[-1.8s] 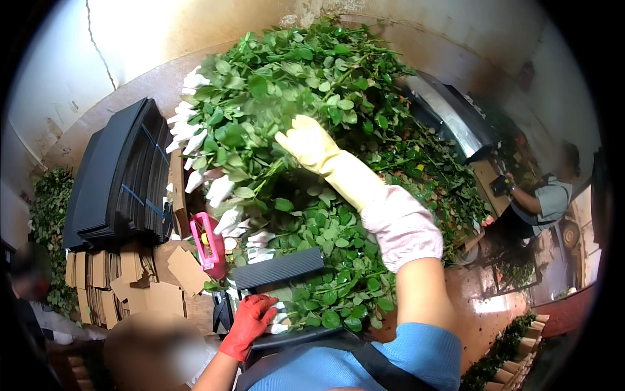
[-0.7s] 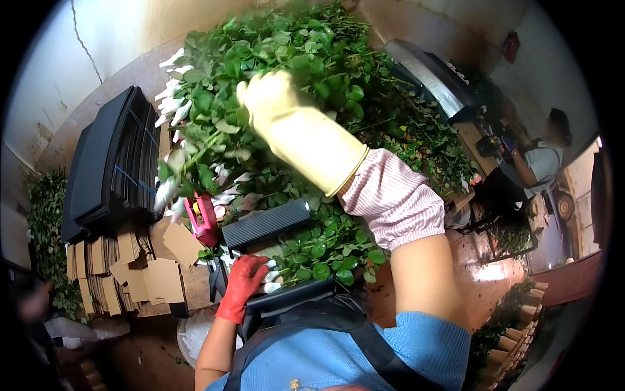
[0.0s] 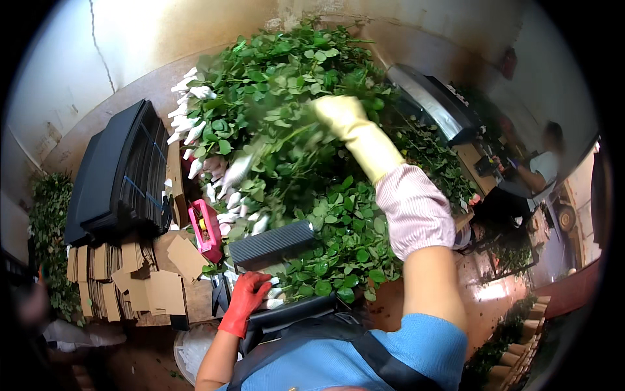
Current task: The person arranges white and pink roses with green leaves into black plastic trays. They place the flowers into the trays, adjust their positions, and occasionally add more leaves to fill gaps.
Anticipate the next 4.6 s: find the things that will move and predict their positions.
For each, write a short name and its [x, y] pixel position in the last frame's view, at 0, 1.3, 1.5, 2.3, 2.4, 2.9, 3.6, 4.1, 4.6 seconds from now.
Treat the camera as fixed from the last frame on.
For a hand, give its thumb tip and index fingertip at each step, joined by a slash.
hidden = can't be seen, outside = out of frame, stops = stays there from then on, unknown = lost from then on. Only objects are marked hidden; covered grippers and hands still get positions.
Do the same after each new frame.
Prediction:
pink rose with leafy stem: hidden hidden [260, 173] [306, 248] [298, 250] [279, 260] [271, 265] [265, 267] [265, 267]
white mesh bud sleeve: hidden hidden [205, 208] [278, 260] [273, 261] [271, 261] [229, 282] hidden hidden
white mesh bud sleeve: hidden hidden hidden hidden hidden hidden [257, 273] [263, 273] [245, 290]
left hand: [269, 285]/[268, 278] [267, 289]/[264, 269] [268, 287]/[264, 268] [275, 283]/[264, 266] [276, 283]/[265, 266] [280, 276]/[268, 266] [233, 281]/[232, 282] [262, 269]/[263, 275] [261, 287]/[254, 289]
right hand: [320, 116]/[316, 115] [299, 165]/[297, 166] [295, 153]/[289, 155] [358, 237]/[346, 227] [332, 248]/[322, 237] [286, 265]/[288, 254] [288, 263]/[297, 255] [305, 260]/[304, 251] [296, 277]/[300, 255]

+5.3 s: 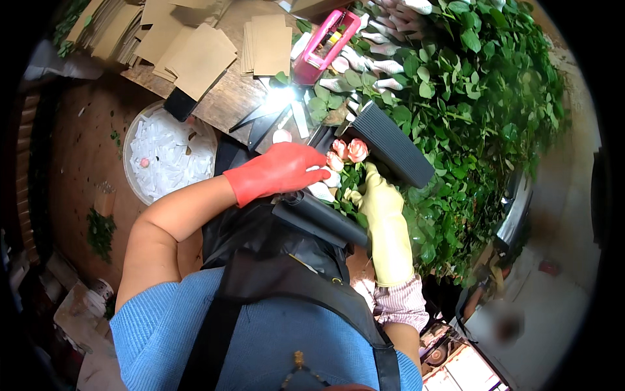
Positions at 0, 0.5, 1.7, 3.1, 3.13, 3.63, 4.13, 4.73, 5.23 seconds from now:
pink rose with leafy stem: [365, 159] [365, 159] [365, 159] [369, 160] [373, 161] [358, 159] [361, 153] [357, 149] [378, 183]
white mesh bud sleeve: [330, 176] [296, 163] hidden hidden hidden hidden hidden hidden hidden
left hand: [324, 176]/[317, 161] [303, 180]/[298, 162] [319, 191]/[327, 131] [327, 173]/[328, 158] [327, 173]/[326, 158] [331, 174]/[329, 145] [341, 163]/[332, 145] [340, 163]/[330, 141] [339, 165]/[336, 147]
right hand: [349, 197]/[370, 165] [345, 202]/[349, 193] [340, 200]/[341, 197] [350, 179]/[366, 159] [352, 180]/[368, 160] [348, 171]/[350, 166] [356, 158]/[365, 159] [349, 157]/[361, 159] [367, 189]/[375, 175]

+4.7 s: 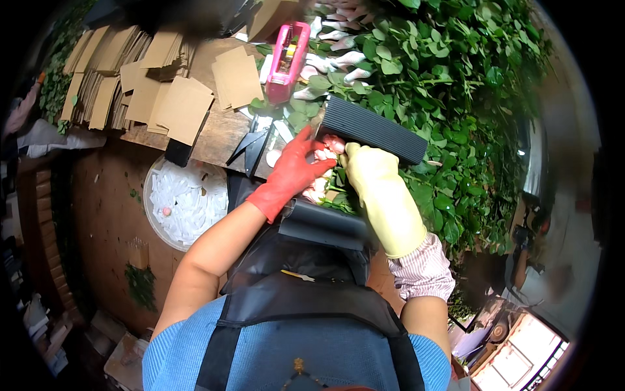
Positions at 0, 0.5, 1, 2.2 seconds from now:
pink rose with leafy stem: [342, 147] [364, 175] [359, 169] [436, 290]
left hand: [333, 165]/[320, 147] [334, 168]/[328, 151] [323, 166]/[313, 136] [324, 157]/[301, 128]
right hand: [340, 156]/[354, 154] [361, 181]/[365, 165] [362, 182]/[363, 167] [472, 248]/[481, 229]

